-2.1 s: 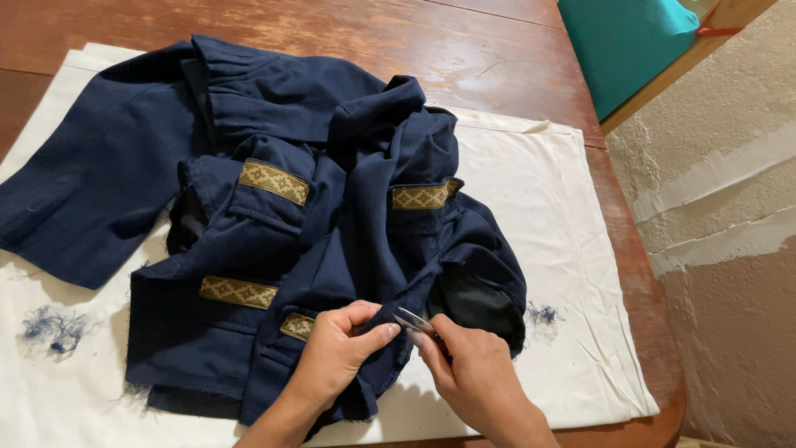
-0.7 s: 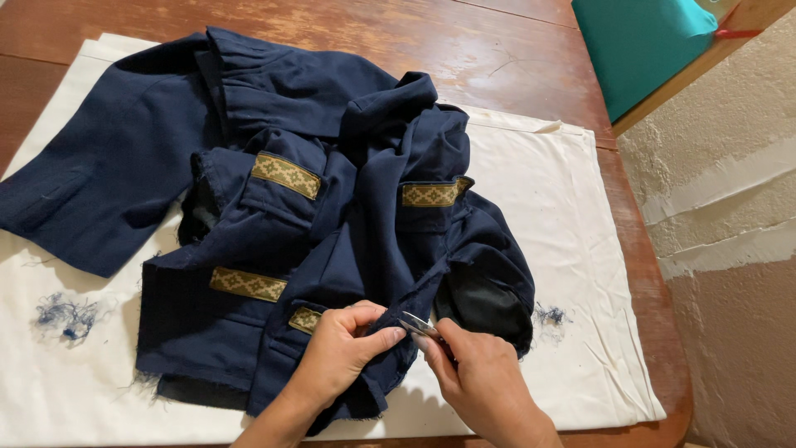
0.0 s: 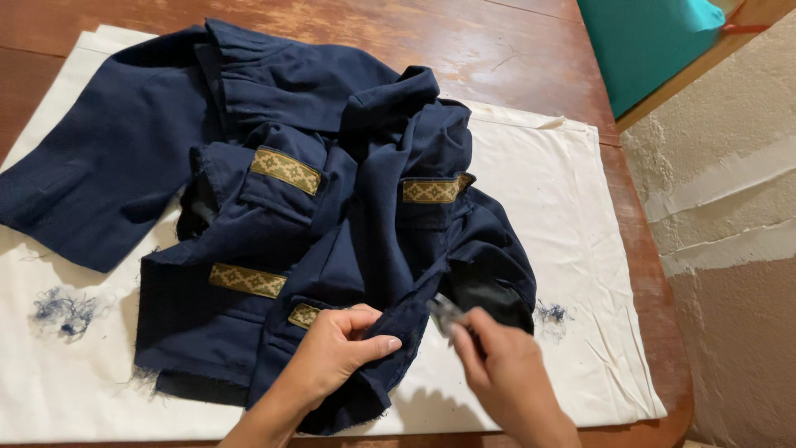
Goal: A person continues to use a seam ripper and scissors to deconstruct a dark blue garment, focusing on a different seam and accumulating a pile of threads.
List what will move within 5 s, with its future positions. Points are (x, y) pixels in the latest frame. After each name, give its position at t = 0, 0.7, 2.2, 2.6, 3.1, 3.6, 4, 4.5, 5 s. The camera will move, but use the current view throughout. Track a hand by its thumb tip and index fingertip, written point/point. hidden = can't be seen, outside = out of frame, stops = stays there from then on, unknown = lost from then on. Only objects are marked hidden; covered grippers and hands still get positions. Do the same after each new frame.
small metal thread snips: (450, 316) (424, 335) (417, 340) (415, 339) (415, 337) (462, 295) (414, 347) (412, 346) (429, 299)
left hand: (399, 343)/(402, 335) (399, 339)/(402, 332) (391, 345)/(396, 338) (390, 343)/(394, 339) (390, 342)/(395, 338) (390, 351)/(395, 346) (383, 354)/(391, 349) (382, 352)/(390, 350) (385, 355)/(386, 360)
right hand: (453, 331)/(464, 345) (421, 349)/(446, 360) (415, 355)/(434, 363) (414, 354)/(432, 362) (414, 354)/(436, 364) (456, 308)/(474, 332) (413, 365)/(430, 372) (410, 363)/(432, 370) (430, 317)/(434, 331)

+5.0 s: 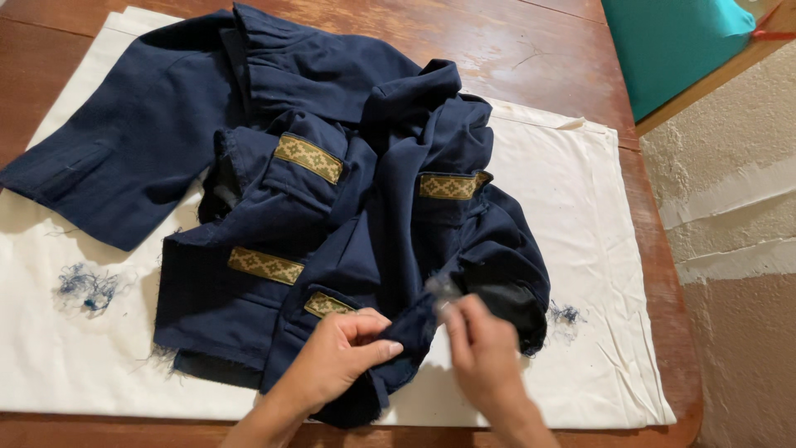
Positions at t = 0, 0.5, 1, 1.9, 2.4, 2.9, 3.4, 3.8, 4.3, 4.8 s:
small metal thread snips: (445, 294) (424, 350) (421, 346) (424, 353) (422, 352) (415, 342) (418, 356) (416, 355) (413, 354) (409, 344)
left hand: (401, 347)/(401, 352) (387, 354)/(400, 348) (388, 353)/(401, 346) (383, 360)/(396, 358) (384, 360)/(400, 354) (382, 358)/(396, 356) (381, 364)/(393, 362) (381, 363)/(391, 366) (380, 361)/(392, 362) (379, 359)/(393, 356)
right hand: (446, 312)/(449, 326) (423, 364)/(438, 372) (420, 364)/(438, 371) (423, 371)/(447, 383) (419, 368)/(439, 377) (410, 358)/(424, 368) (419, 372)/(435, 382) (416, 373)/(439, 380) (413, 371)/(422, 369) (406, 361)/(418, 367)

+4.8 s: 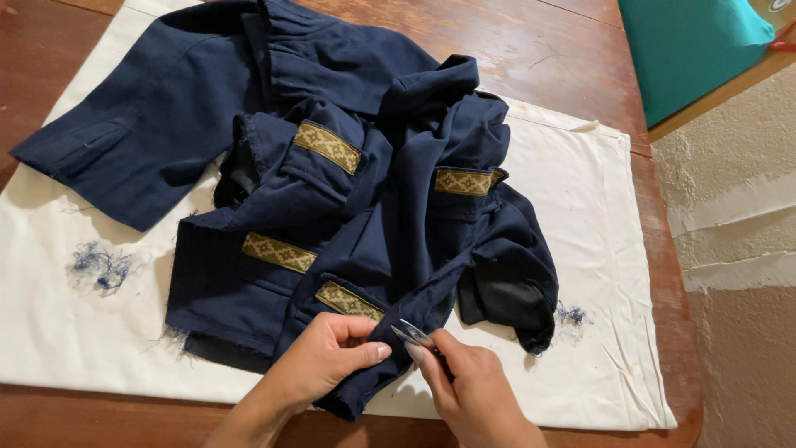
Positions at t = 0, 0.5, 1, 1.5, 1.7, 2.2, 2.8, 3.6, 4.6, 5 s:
small metal thread snips: (419, 337) (415, 332) (420, 335) (433, 313) (467, 298) (421, 346) (419, 342) (499, 280) (401, 354) (410, 341)
left hand: (390, 351)/(404, 349) (387, 342)/(399, 347) (387, 344)/(402, 342) (386, 346)/(398, 344) (386, 345)/(392, 349) (376, 338)/(395, 347) (378, 338)/(400, 342) (372, 351)/(392, 345) (358, 368)/(386, 352) (357, 368)/(388, 353)
right hand: (417, 354)/(427, 361) (412, 345)/(418, 359) (414, 350)/(426, 362) (430, 330)/(431, 338) (463, 313)/(463, 337) (421, 362)/(435, 367) (419, 359)/(427, 360) (490, 283)/(483, 312) (403, 373)/(426, 381) (404, 353)/(433, 358)

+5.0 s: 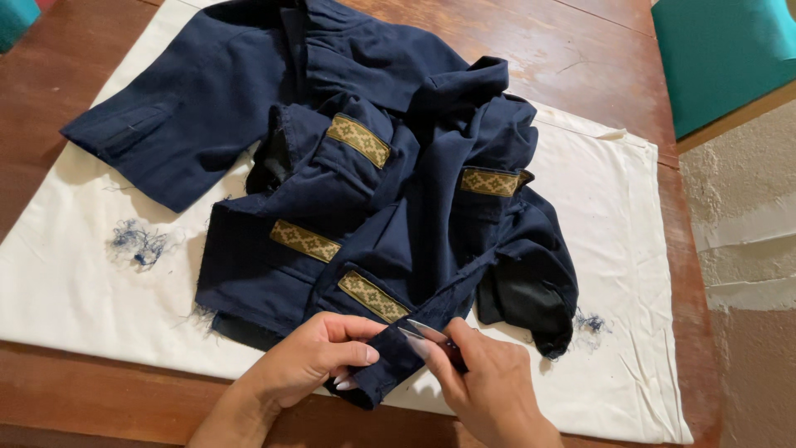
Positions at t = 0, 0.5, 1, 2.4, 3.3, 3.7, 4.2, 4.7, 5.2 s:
small metal thread snips: (430, 336) (426, 336) (416, 339) (428, 348) (473, 320) (459, 327) (504, 297) (462, 323) (525, 295)
left hand: (379, 357)/(409, 345) (378, 355)/(405, 347) (386, 356)/(409, 352) (385, 363)/(399, 366) (428, 355)/(430, 321) (424, 342)/(446, 335) (419, 343)/(441, 330) stops
right hand: (424, 347)/(452, 354) (427, 352)/(447, 360) (395, 339)/(442, 356) (394, 365)/(456, 365) (452, 319)/(491, 345) (430, 339)/(481, 342) (482, 296)/(495, 319) (432, 329)/(479, 339) (504, 286)/(542, 329)

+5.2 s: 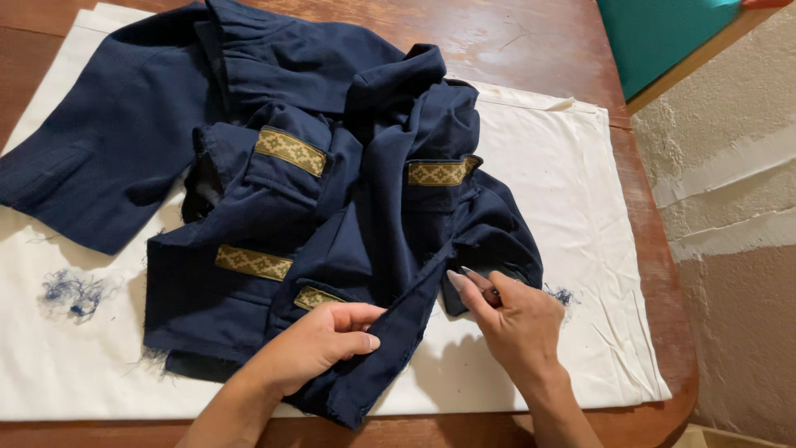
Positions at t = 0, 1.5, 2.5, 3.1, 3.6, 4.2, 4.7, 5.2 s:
small metal thread snips: (480, 283) (529, 240) (458, 272) (571, 239) (467, 265) (521, 240) (466, 274) (463, 274)
left hand: (377, 346)/(404, 325) (403, 322)/(422, 310) (419, 284)/(437, 281) (415, 289)/(437, 279) (413, 283)/(446, 271) stops
right hand: (458, 277)/(501, 314) (513, 236)/(544, 272) (435, 280)/(479, 294) (550, 224)/(567, 268) (442, 274)/(487, 286) (500, 236)/(526, 272) (455, 276)/(488, 297) (452, 276)/(484, 298)

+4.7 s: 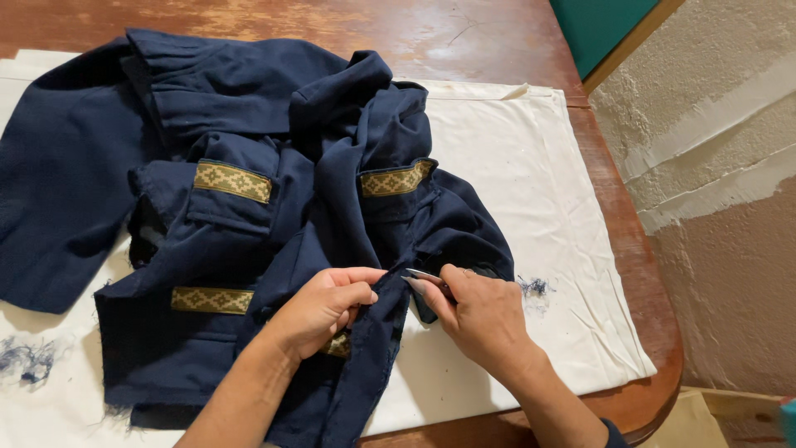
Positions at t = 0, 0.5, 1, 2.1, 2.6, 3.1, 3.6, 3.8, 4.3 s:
small metal thread snips: (429, 280) (426, 281) (422, 273) (437, 257) (423, 291) (424, 284) (419, 287) (418, 288) (441, 258)
left hand: (377, 299)/(403, 282) (376, 300)/(404, 282) (378, 304)/(404, 283) (374, 304)/(405, 280) (379, 302)/(401, 287) (380, 301)/(401, 290) (385, 310)/(391, 300) (384, 313)/(395, 304) (383, 317)/(396, 310)
right hand: (418, 284)/(455, 300) (415, 285)/(451, 302) (413, 279)/(433, 294) (428, 261)/(454, 294) (411, 296)/(446, 314) (413, 288)/(442, 309) (397, 304)/(446, 308) (395, 298)/(443, 307) (421, 262)/(455, 292)

